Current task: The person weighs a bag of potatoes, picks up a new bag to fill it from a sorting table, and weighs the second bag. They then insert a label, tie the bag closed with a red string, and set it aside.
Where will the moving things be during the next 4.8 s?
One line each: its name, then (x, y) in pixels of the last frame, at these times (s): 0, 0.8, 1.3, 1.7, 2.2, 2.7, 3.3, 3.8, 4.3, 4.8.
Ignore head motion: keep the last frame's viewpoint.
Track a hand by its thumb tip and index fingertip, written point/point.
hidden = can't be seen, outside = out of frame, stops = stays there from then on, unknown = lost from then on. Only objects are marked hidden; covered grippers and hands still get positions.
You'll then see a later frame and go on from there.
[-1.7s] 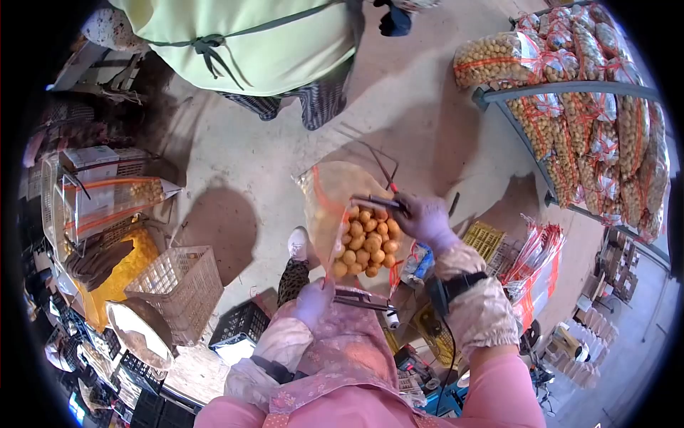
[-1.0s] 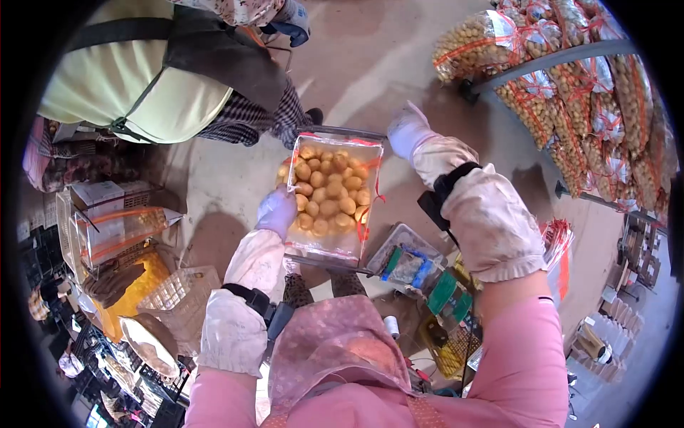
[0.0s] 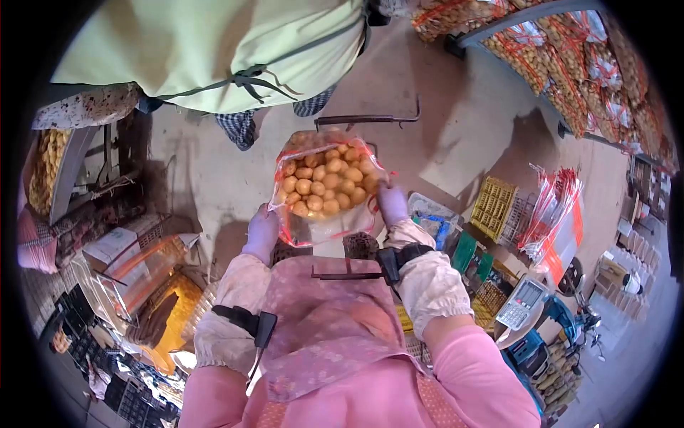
clear orange-striped bag full of potatoes: (326, 184) (330, 200) (397, 221) (432, 247) (459, 288) (459, 276) (465, 268) stops
empty clear orange-striped bag: (556, 223) (556, 223) (556, 223) (556, 223) (556, 223) (556, 223) (563, 241) (582, 247) (491, 231) (338, 244)
left hand: (272, 207)/(275, 203) (269, 198)/(271, 204) (406, 224)/(397, 241) (504, 239)/(498, 245) (520, 281)/(518, 282) (511, 263)/(509, 259) (317, 220)/(313, 218) (484, 252)/(477, 240) (460, 261)/(456, 252) (238, 254)/(245, 236)
right hand: (376, 181)/(387, 181) (411, 196)/(410, 202) (471, 285)/(467, 293) (453, 325)/(445, 329) (466, 344)/(465, 346) (478, 338)/(479, 335) (548, 251)/(546, 252) (551, 302)/(553, 296) (502, 278)/(495, 269) (439, 293)/(450, 273)

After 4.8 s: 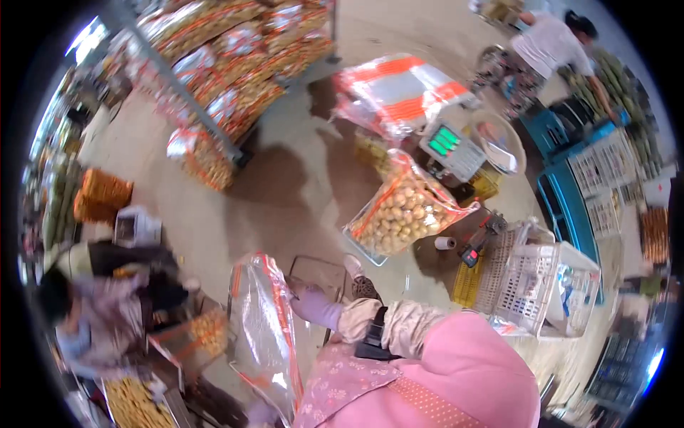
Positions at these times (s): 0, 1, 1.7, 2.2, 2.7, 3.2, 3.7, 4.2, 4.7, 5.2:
empty clear orange-striped bag: (265, 326) (253, 334) (277, 341) (293, 342) (267, 299) (256, 305) (266, 299) (264, 299) (262, 303) (283, 298)
left hand: (251, 374)/(252, 366) (263, 378)/(252, 369) (248, 374)/(251, 369) (271, 376)/(268, 374) (245, 338)/(247, 339) (230, 335)/(237, 343) (249, 329)/(251, 333) (251, 343)/(252, 344) (248, 347)/(242, 346) (274, 343)/(262, 343)
right hand: (291, 288)/(281, 277) (267, 357)/(274, 364) (285, 346)/(293, 341) (273, 324)/(269, 322) (240, 256)/(240, 252) (233, 267)/(233, 261) (247, 269)/(240, 265) (245, 270)/(235, 260) (242, 269)/(233, 264) (274, 258)/(262, 255)

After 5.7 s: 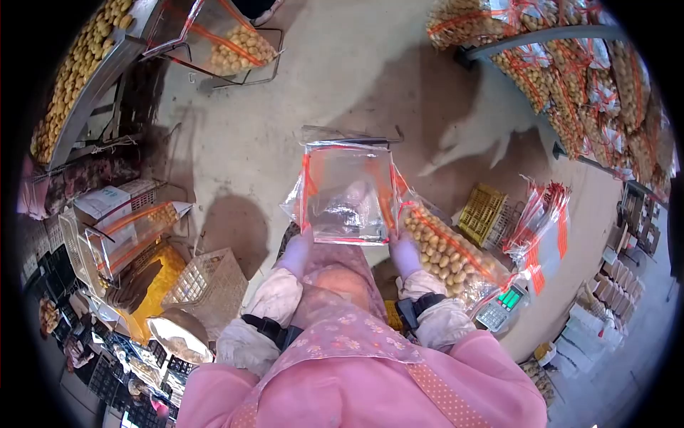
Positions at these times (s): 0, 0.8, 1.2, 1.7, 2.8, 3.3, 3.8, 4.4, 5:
metal wire bag stand: (348, 195) (340, 184) (333, 192) (352, 113) (364, 17) outside outside stops
empty clear orange-striped bag: (346, 195) (323, 189) (307, 213) (318, 124) outside outside outside stops
left hand: (309, 225)/(297, 226) (287, 253)/(294, 250) (212, 274)/(217, 271) (201, 229)/(202, 232) (184, 222)/(185, 218) (60, 114)/(56, 119) (78, 87)/(73, 83) (72, 87)/(71, 79) unknown
right hand: (393, 229)/(398, 228) (365, 120)/(372, 102) (354, 153)/(358, 140) (397, 77)/(404, 60) outside (122, 10)/(131, 18) (94, 44)/(90, 58) (94, 46)/(91, 57) (101, 47)/(98, 58)

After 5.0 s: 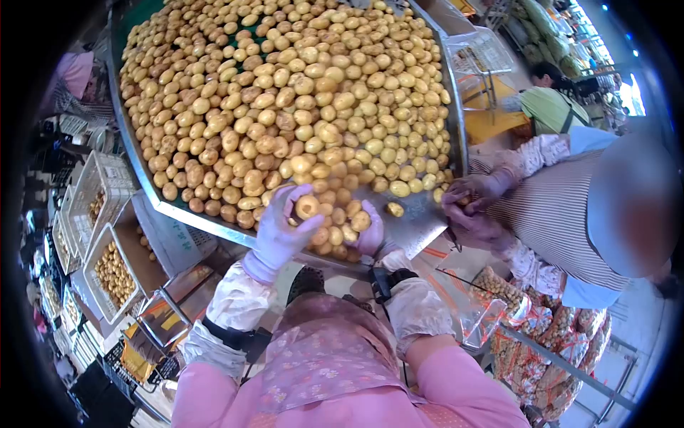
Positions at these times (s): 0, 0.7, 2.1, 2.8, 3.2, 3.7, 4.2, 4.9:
single round potato: (307, 207) (296, 211) (154, 354) hidden hidden hidden hidden hidden
double handful of potatoes: hidden hidden hidden (328, 230) (340, 206) (351, 207) (386, 234) (426, 274)
left hand: (318, 216)/(305, 184) (308, 220)/(292, 188) (155, 350)/(141, 350) (320, 244)/(301, 202) (350, 228)/(338, 189) (361, 221)/(343, 186) (387, 251)/(379, 213) (417, 287)/(426, 255)
right hand: (362, 200)/(344, 198) (363, 204)/(344, 201) (359, 206)/(339, 204) (363, 200)/(343, 199) (359, 193)/(335, 185) (359, 192)/(340, 177) (391, 211)/(371, 196) (417, 261)/(415, 239)

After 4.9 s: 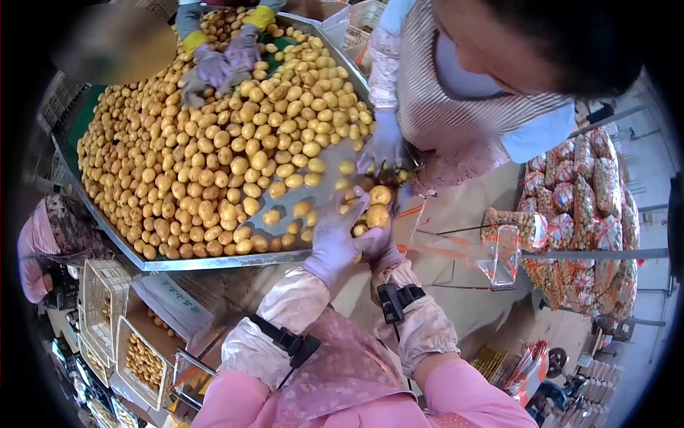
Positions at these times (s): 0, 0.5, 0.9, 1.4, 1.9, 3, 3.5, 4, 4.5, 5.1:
double handful of potatoes: (370, 210) (491, 302) (515, 397) outside outside (509, 417) (508, 416) (501, 416) (506, 421) hidden
left hand: (378, 231)/(368, 195) (478, 317)/(489, 286) (504, 402)/(519, 390) outside/(517, 426) outside (504, 423)/(511, 413) (498, 421)/(507, 409) (494, 417)/(496, 411) (506, 422)/(509, 415) (502, 413)/(499, 415)
right hand: (365, 207)/(355, 190) (490, 291)/(482, 273) (513, 390)/(517, 382) outside/(517, 422) outside (508, 413)/(508, 407) (507, 415)/(508, 410) (500, 417)/(500, 414) outside (496, 411)/(492, 409)

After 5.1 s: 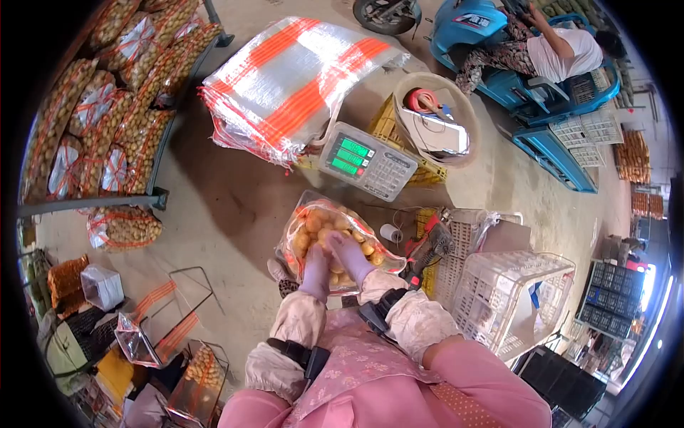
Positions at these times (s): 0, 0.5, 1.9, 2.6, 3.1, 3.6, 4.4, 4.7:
clear orange-striped bag full of potatoes: (333, 244) (333, 244) (333, 244) (333, 244) (333, 244) (333, 244) (325, 245) (309, 249)
few small potatoes: hidden hidden (381, 290) (259, 383) outside hidden hidden hidden
left hand: (322, 239)/(332, 239) (318, 250)/(330, 252) (355, 285)/(359, 275) (229, 378)/(246, 371) outside (217, 371)/(223, 376) (284, 223)/(270, 220) (263, 230)/(262, 228)
right hand: (327, 237)/(325, 235) (321, 248)/(323, 246) (400, 263)/(378, 266) (268, 427)/(252, 419) (270, 400)/(271, 387) (332, 375)/(329, 363) (404, 249)/(401, 245) (480, 263)/(476, 247)

